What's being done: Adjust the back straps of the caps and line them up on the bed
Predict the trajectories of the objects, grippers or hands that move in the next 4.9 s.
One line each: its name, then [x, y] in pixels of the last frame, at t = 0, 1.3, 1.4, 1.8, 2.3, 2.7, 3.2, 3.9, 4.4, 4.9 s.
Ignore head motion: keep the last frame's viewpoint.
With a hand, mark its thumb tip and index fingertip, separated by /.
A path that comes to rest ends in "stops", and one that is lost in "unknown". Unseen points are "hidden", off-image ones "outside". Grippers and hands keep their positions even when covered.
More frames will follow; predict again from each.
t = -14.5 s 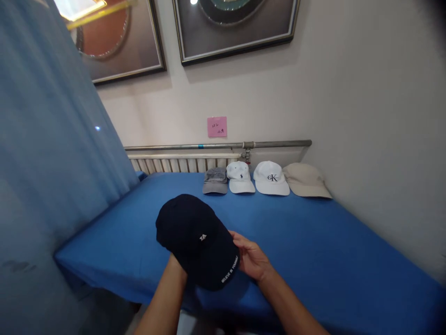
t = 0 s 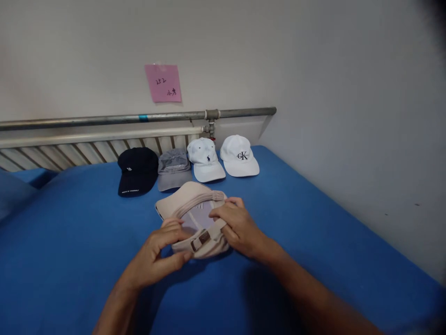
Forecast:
beige cap: [195, 219] [193, 216] [192, 216] [191, 217] [191, 216] [191, 217] [191, 221] [195, 222] [195, 222] [106, 226]
left hand: [191, 251]/[197, 248] [198, 240]/[203, 247] [198, 240]/[202, 249] [198, 240]/[203, 246] [195, 232]/[195, 242] [195, 234]/[191, 247] [196, 242]/[203, 242] [189, 241]/[197, 242] [164, 223]/[167, 215] [65, 293]/[65, 288]
right hand: [219, 224]/[208, 224] [206, 240]/[199, 237] [206, 241]/[199, 239] [209, 238]/[200, 236] [203, 237]/[198, 236] [202, 242]/[204, 242] [212, 238]/[202, 233] [223, 208]/[221, 207] [236, 198]/[235, 195] [238, 191]/[237, 193]

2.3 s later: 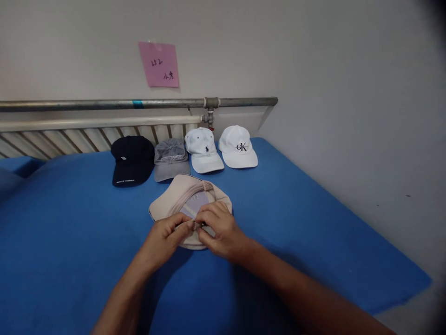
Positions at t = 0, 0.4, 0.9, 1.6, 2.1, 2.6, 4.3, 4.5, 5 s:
beige cap: [190, 207] [190, 207] [190, 210] [194, 211] [194, 212] [105, 214] hidden hidden hidden
white CK logo cap: [238, 147] [238, 147] [238, 147] [238, 147] [238, 147] [238, 147] [238, 147] [238, 147] [243, 139]
left hand: [194, 222]/[193, 232] [194, 224]/[190, 237] [195, 232]/[202, 232] [189, 231]/[196, 232] [161, 214]/[165, 206] [58, 284]/[58, 279] unknown
right hand: [202, 227]/[197, 226] [201, 232]/[203, 233] [211, 228]/[202, 223] [223, 199]/[221, 197] [236, 188]/[235, 185] [237, 182]/[236, 184] unknown

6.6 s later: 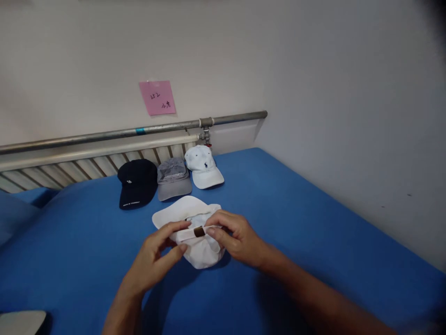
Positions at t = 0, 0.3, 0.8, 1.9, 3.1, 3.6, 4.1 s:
white CK logo cap: [194, 233] [195, 234] [193, 231] [196, 230] [216, 233] outside outside
left hand: [183, 245]/[189, 227] [186, 248]/[197, 238] [196, 237]/[199, 239] [198, 235]/[202, 237] [171, 233]/[174, 228] outside outside
right hand: [210, 228]/[207, 233] [207, 227]/[207, 232] [214, 233]/[206, 233] [219, 226]/[209, 225] [245, 197]/[244, 194] unknown

